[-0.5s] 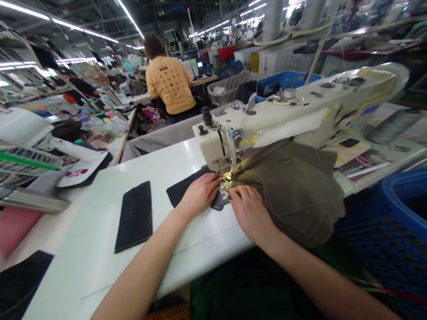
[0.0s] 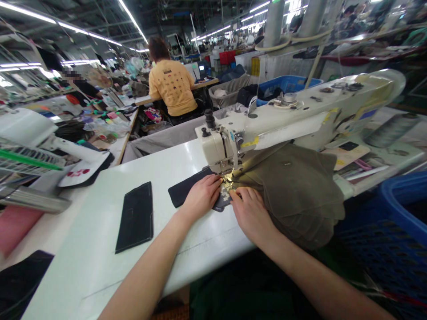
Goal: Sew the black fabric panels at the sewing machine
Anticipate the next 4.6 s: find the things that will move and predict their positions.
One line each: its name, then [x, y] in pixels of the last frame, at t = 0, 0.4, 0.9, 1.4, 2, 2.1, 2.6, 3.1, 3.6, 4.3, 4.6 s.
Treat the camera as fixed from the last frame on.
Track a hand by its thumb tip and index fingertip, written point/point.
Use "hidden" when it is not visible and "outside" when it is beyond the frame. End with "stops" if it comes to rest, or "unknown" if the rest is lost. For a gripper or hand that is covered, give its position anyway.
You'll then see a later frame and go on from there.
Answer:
black fabric panel: [187, 188] [184, 191] [189, 207] [188, 207] [189, 206] [190, 206] [191, 203] [192, 204] [192, 205] [193, 202] [190, 194]
left hand: [221, 188]/[225, 182] [218, 192]/[218, 179] [221, 216]/[223, 204] [224, 212]/[228, 199] [226, 209]/[228, 195] [226, 209]/[228, 195] [227, 209]/[230, 195] [227, 211]/[233, 199] [227, 212]/[233, 200] [227, 210]/[231, 198] [223, 200]/[227, 191]

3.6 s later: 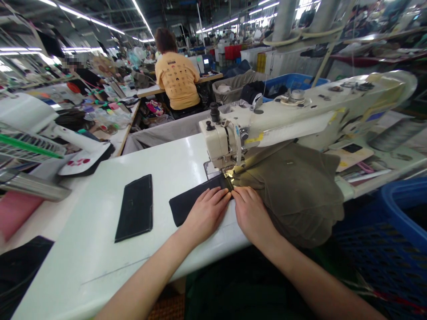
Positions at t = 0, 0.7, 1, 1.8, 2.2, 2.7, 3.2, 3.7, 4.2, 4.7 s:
black fabric panel: [191, 199] [192, 196] [190, 188] [188, 182] [187, 182] [205, 196] [187, 204] [189, 198] stops
left hand: [226, 208]/[233, 196] [226, 205]/[230, 194] [223, 196]/[227, 187] [220, 186]/[224, 178] [219, 187]/[222, 177] [190, 196]/[185, 196] [221, 202]/[229, 191] [225, 197]/[231, 187] stops
right hand: [237, 201]/[230, 196] [238, 201]/[229, 193] [238, 201]/[230, 192] [239, 201]/[230, 191] [238, 201]/[229, 192] [238, 206]/[225, 198] [236, 212]/[226, 209] [236, 204]/[228, 198] stops

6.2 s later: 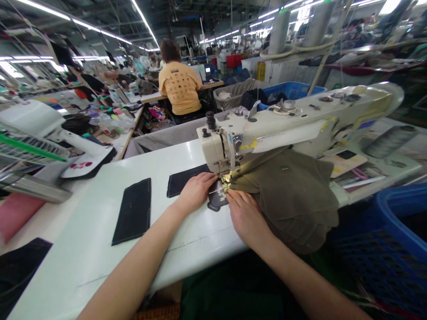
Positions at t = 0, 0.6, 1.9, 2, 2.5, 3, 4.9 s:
black fabric panel: [186, 179] [226, 235] [222, 204] [220, 197] [214, 186] [213, 182] [124, 212]
black and olive fabric panel: [290, 185] [290, 185] [290, 185] [290, 185] [290, 185] [290, 185] [231, 223]
left hand: [209, 185]/[219, 179] [223, 202]/[226, 191] [227, 225]/[234, 211] [227, 221]/[233, 208] [222, 203]/[225, 193] [220, 204]/[223, 191] [218, 209]/[220, 214]
right hand: [231, 206]/[224, 197] [229, 207]/[224, 200] [234, 219]/[228, 208] [233, 216]/[227, 206] [228, 203]/[224, 197] [228, 207]/[221, 200] [245, 259]/[230, 257]

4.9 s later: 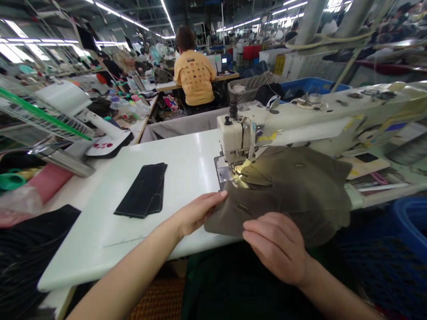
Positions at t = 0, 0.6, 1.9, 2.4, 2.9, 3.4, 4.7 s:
black and olive fabric panel: [242, 209] [213, 225] [212, 204] [213, 203] [214, 206] [215, 206] [216, 209]
left hand: [231, 194]/[231, 200] [203, 208]/[208, 194] [191, 201]/[189, 205] [188, 202]/[184, 203] [189, 202]/[186, 204] [190, 202]/[186, 204] [185, 203]/[184, 207]
right hand: [255, 239]/[241, 236] [243, 216]/[232, 191] [241, 202]/[241, 195] [241, 204]/[236, 201] [242, 204]/[236, 200] [244, 204]/[236, 201] [243, 206]/[238, 204]

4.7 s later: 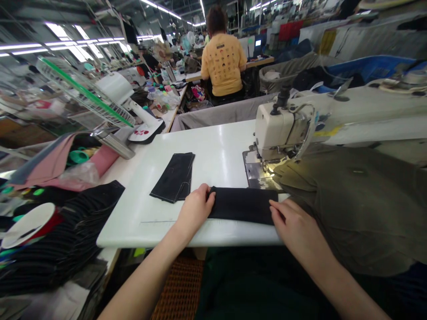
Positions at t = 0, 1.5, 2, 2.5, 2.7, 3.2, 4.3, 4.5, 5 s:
black and olive fabric panel: [242, 204] [251, 162] [252, 159] [251, 159] [250, 158] [251, 163] [245, 147] [244, 147] [238, 147]
left hand: [212, 193]/[210, 197] [255, 177]/[260, 174] [256, 180]/[265, 174] [257, 179]/[264, 172] [256, 179]/[263, 172] [259, 191]/[267, 184] [257, 172]/[260, 166] stops
right hand: [275, 207]/[267, 203] [263, 204]/[258, 197] [264, 197]/[262, 188] [265, 197]/[263, 187] [266, 195]/[263, 187] [270, 194]/[263, 186] stops

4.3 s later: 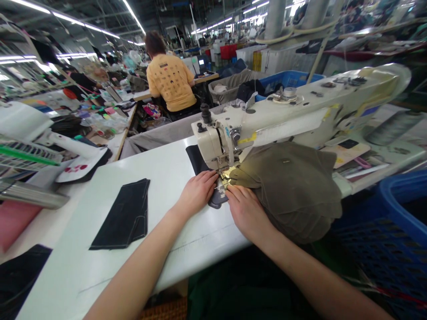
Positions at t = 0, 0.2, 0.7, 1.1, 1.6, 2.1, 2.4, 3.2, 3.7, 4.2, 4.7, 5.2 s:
black and olive fabric panel: [199, 164] [198, 163] [192, 165] [182, 210] [182, 204] [183, 204] [193, 202] [186, 185] [185, 185] [184, 188] [207, 202] [188, 204]
left hand: [216, 184]/[219, 177] [216, 185]/[220, 176] [215, 184]/[217, 177] [220, 195]/[225, 187] [219, 190]/[222, 183] [219, 192]/[222, 184] [226, 213]/[230, 203] [218, 186]/[223, 182] [218, 186]/[224, 182] [213, 187]/[218, 179] [191, 201]/[187, 204] [217, 202]/[227, 192]
right hand: [230, 201]/[224, 194] [231, 202]/[224, 194] [230, 201]/[223, 195] [226, 203]/[224, 198] [229, 203]/[225, 198] [229, 203]/[225, 196] [231, 206]/[226, 201] [229, 199]/[225, 194] [230, 199]/[224, 194] [231, 199]/[224, 194] [227, 216]/[221, 208] [228, 219]/[224, 216]

